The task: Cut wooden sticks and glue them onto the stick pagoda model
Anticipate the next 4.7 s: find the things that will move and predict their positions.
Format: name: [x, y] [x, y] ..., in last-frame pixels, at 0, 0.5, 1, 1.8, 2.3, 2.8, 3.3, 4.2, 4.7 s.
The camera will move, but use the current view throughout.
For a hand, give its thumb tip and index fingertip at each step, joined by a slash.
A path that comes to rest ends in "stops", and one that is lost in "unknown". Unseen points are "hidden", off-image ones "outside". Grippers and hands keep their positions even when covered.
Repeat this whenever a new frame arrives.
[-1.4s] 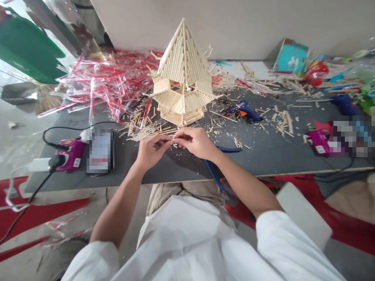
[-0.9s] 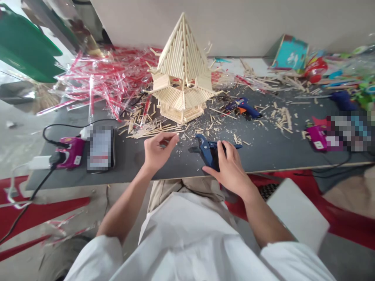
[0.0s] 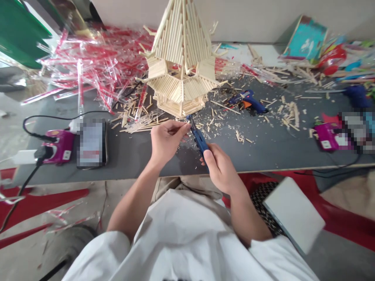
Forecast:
left hand: [191, 124]/[188, 127] [188, 124]/[186, 126] [187, 124]/[187, 127] [190, 120]/[195, 122] [187, 123]/[194, 122] [184, 124]/[183, 125] [189, 123]/[193, 128] [189, 123]/[191, 129] [189, 123]/[189, 129]

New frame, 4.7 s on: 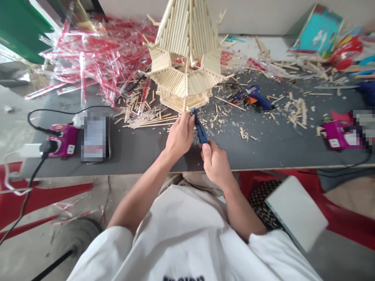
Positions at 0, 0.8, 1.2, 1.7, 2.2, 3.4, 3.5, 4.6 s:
blue cutting pliers: [201, 131] [203, 134] [223, 130] [217, 138] [221, 144] stops
left hand: [193, 118]/[193, 125] [192, 123]/[192, 128] [188, 130]/[187, 136] [185, 126]/[191, 131] [185, 125]/[185, 129] [184, 124]/[183, 129] [184, 124]/[183, 128] [188, 122]/[191, 121]
right hand: [204, 143]/[200, 148] [204, 147]/[204, 150] [222, 141]/[217, 148] [215, 146]/[230, 132] [192, 120]/[190, 120] [188, 121]/[189, 122] [188, 120]/[188, 122] [204, 112]/[204, 116]

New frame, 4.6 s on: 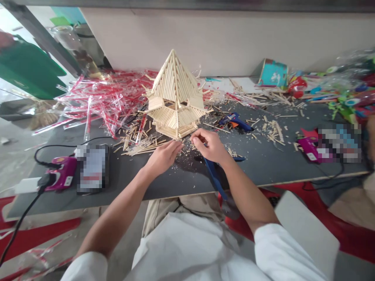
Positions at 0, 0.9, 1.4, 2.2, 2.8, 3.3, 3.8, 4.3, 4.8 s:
right hand: [193, 140]/[193, 142] [185, 149]/[187, 147] [186, 149]/[192, 149] [184, 149]/[186, 143] [184, 150]/[186, 146] [184, 152]/[191, 154] [184, 149]/[187, 151] [184, 151]/[190, 154] [184, 152]/[193, 159]

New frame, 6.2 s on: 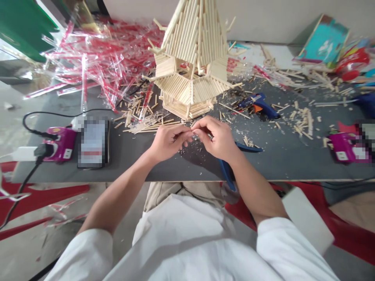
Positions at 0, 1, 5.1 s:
blue hot glue gun: [260, 104] [260, 104] [327, 13]
right hand: [196, 131]/[194, 132] [192, 133]/[199, 138] [303, 48]/[315, 37]

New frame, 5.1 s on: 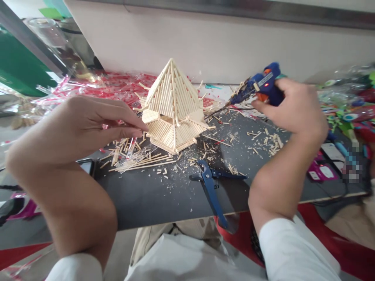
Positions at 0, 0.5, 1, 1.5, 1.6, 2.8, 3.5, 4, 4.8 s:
blue hot glue gun: [262, 84] [237, 138] stops
small wooden stick piece: hidden [165, 133] [175, 147] [176, 147] [173, 149] [183, 126] [186, 122] hidden hidden
right hand: [254, 103]/[261, 95] [236, 118]/[235, 117] [179, 151]/[170, 155] [176, 157]/[177, 147] [174, 158]/[175, 150] [185, 131]/[182, 127] [185, 126]/[187, 121] [212, 103]/[217, 101] [206, 105]/[215, 107]

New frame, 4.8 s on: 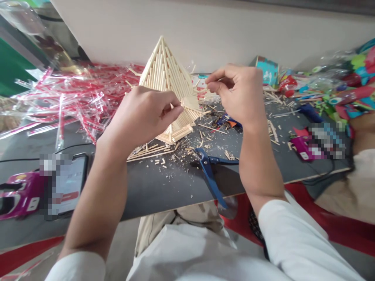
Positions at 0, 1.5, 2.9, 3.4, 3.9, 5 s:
right hand: [201, 85]/[209, 86] [207, 83]/[204, 84] [205, 92]/[205, 94] [213, 83]/[208, 82] [203, 84]/[203, 85] [210, 82]/[211, 74]

